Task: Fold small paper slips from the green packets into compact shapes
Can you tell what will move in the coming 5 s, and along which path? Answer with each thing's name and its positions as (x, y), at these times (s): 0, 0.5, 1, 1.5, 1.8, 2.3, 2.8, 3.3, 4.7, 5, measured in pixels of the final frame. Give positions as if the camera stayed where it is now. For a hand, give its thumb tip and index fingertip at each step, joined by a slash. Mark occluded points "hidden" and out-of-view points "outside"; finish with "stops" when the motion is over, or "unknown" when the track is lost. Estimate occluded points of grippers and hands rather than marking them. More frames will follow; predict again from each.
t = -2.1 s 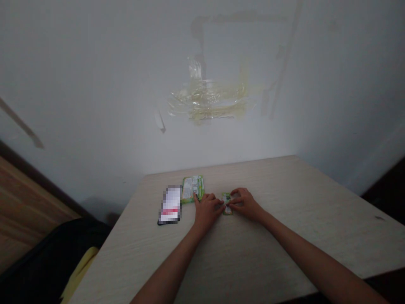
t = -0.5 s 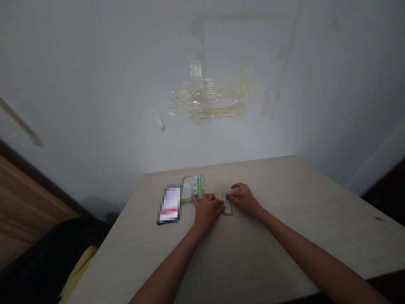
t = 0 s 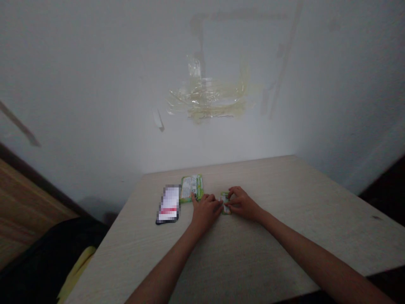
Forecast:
right hand: (228, 207)/(226, 207) (228, 212)/(227, 214) (229, 217)/(226, 219) (229, 219)/(225, 220) (230, 203)/(226, 203) (227, 208)/(226, 207) (227, 199)/(223, 198) (226, 196)/(222, 192) (228, 213)/(224, 213) (229, 217)/(227, 218)

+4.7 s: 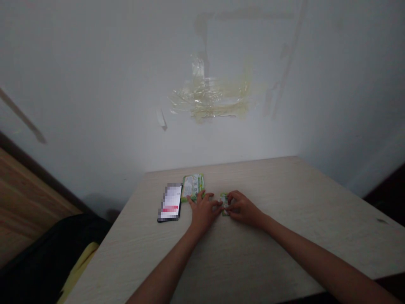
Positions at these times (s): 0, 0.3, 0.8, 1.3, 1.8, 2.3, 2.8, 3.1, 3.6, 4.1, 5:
right hand: (228, 213)/(225, 213) (230, 217)/(227, 218) (228, 217)/(227, 217) (228, 209)/(226, 209) (228, 203)/(225, 202) (227, 197)/(223, 194) (228, 199)/(224, 195) (228, 202)/(226, 203) (228, 206)/(225, 206) (228, 212)/(226, 215) (229, 222)/(227, 224)

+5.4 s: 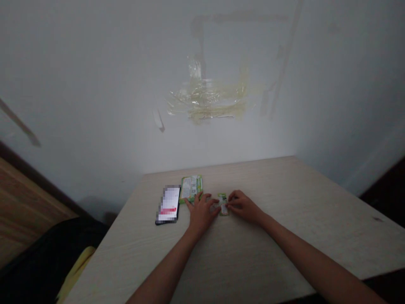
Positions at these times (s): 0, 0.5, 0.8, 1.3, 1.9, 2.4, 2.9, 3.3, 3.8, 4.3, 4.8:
small green and white paper slip: (223, 204) (222, 204) (222, 204) (222, 204) (225, 204) (228, 194) (226, 195) (225, 200) stops
left hand: (219, 208)/(219, 202) (219, 208)/(217, 203) (218, 206)/(215, 202) (220, 206)/(214, 201) (219, 206)/(217, 198) (218, 204)/(216, 194) (216, 201)/(216, 194) (218, 204)/(219, 197) (224, 210)/(220, 200) (223, 210)/(221, 202) (222, 209)/(220, 205)
right hand: (228, 208)/(226, 208) (228, 207)/(224, 200) (228, 207)/(224, 200) (228, 207)/(224, 196) (229, 203)/(229, 201) (233, 194)/(234, 194) (234, 198)/(231, 197) (231, 202)/(227, 201) (232, 204)/(226, 201) stops

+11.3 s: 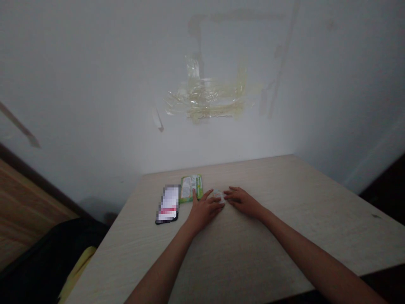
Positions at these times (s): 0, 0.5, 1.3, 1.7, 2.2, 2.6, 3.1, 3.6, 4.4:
right hand: (230, 202)/(223, 198) (229, 206)/(226, 205) (227, 205)/(223, 205) (227, 204)/(223, 202) (228, 206)/(222, 204) (228, 208)/(223, 208) (229, 210)/(223, 210) (227, 206)/(224, 206) (228, 201)/(224, 200)

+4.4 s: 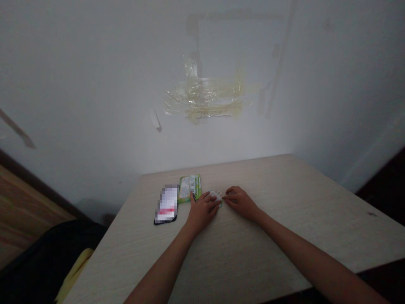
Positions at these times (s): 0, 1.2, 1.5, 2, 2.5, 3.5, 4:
right hand: (227, 200)/(222, 199) (226, 209)/(222, 210) (230, 199)/(224, 197) (228, 202)/(222, 199) (227, 206)/(222, 206) stops

